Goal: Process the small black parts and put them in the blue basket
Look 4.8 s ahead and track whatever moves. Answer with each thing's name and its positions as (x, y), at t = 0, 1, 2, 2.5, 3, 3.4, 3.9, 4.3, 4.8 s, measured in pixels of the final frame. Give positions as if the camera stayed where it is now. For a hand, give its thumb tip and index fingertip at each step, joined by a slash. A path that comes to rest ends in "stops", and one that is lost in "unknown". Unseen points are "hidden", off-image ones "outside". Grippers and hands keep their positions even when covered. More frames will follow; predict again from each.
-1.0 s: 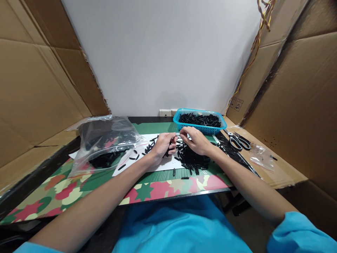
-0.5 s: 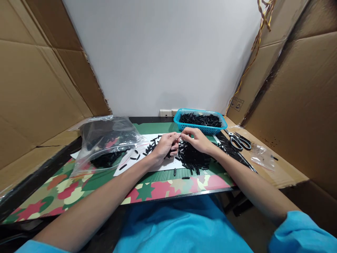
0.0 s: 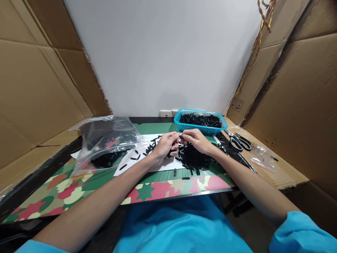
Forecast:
left hand: (183, 132)/(178, 141) (185, 135)/(180, 143) (182, 132)/(176, 142) (180, 132)/(177, 143) (176, 130)/(176, 139) (181, 132)/(177, 139) (182, 131)/(178, 139) (180, 130)/(178, 137) (170, 124)/(176, 135)
right hand: (182, 135)/(184, 144) (181, 137)/(184, 148) (186, 127)/(188, 127) (180, 137)/(180, 139) (194, 122)/(193, 124) (183, 135)/(182, 136) (183, 135)/(182, 136) (182, 132)/(181, 135) (175, 136)/(175, 137)

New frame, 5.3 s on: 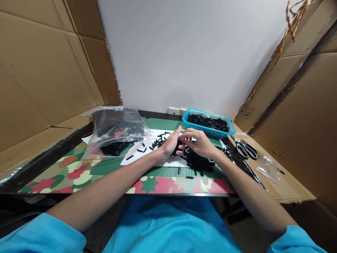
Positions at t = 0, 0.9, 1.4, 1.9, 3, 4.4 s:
right hand: (182, 140)/(177, 142) (188, 131)/(189, 133) (187, 131)/(187, 132) (187, 131)/(187, 131) (187, 131)/(188, 131) (188, 129)/(185, 129)

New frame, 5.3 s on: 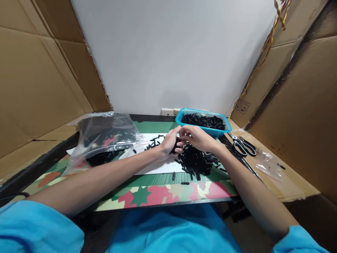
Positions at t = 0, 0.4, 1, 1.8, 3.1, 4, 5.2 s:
handful of small black parts: (175, 145) (177, 145) (174, 158) (177, 165) (177, 166) (169, 161) (174, 164)
left hand: (182, 124)/(181, 138) (181, 126)/(182, 136) (182, 140)/(185, 152) (188, 149)/(184, 160) (189, 150)/(184, 162) (174, 134)/(185, 147) (184, 141)/(189, 151)
right hand: (183, 135)/(181, 138) (183, 131)/(183, 133) (194, 151)/(193, 154) (192, 152)/(190, 155) (194, 150)/(190, 162) (180, 133)/(179, 140) (179, 159)/(175, 156)

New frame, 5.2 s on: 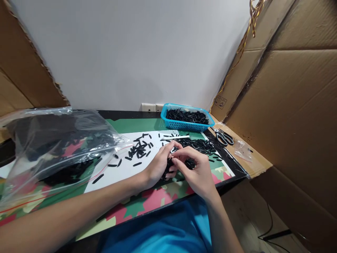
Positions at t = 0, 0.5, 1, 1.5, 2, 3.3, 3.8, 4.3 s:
left hand: (178, 141)/(182, 150) (180, 144)/(180, 152) (184, 148)/(178, 158) (182, 149)/(179, 157) (182, 148)/(179, 159) (183, 148)/(179, 159) (184, 148)/(178, 161) (184, 148)/(180, 161)
right hand: (175, 160)/(171, 158) (184, 151)/(182, 152) (186, 151)/(185, 152) (185, 152)/(185, 152) (186, 151)/(186, 154) stops

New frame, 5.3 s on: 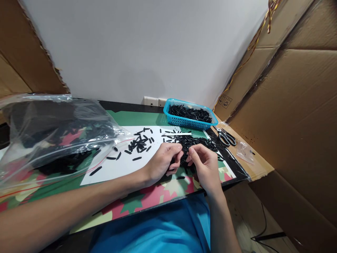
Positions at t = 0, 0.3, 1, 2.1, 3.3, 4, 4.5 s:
left hand: (185, 146)/(178, 161) (182, 145)/(178, 158) (175, 137)/(182, 148) (185, 144)/(183, 156) (187, 145)/(182, 156) (185, 143)/(179, 153) (186, 142)/(179, 151)
right hand: (189, 148)/(187, 156) (200, 126)/(198, 132) (186, 147)/(183, 151) (191, 144)/(188, 146) (189, 153)/(182, 153) (189, 149)/(186, 152) (194, 146)/(191, 150)

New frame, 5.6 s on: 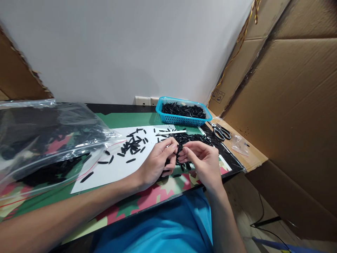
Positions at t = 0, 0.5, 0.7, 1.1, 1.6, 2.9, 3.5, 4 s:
handful of small black parts: (167, 162) (167, 163) (166, 163) (166, 167) (167, 170) hidden hidden (164, 160)
left hand: (178, 143)/(175, 153) (178, 144)/(176, 153) (176, 142)/(178, 152) (177, 145)/(175, 157) (180, 145)/(175, 155) (181, 147)/(178, 160) (181, 147)/(177, 160) (171, 136)/(175, 143)
right hand: (183, 148)/(182, 148) (182, 149)/(183, 148) (184, 148)/(183, 147) (180, 152)/(179, 150) (182, 151)/(179, 154) (181, 158)/(183, 157) (181, 156)/(183, 156) (191, 145)/(187, 141)

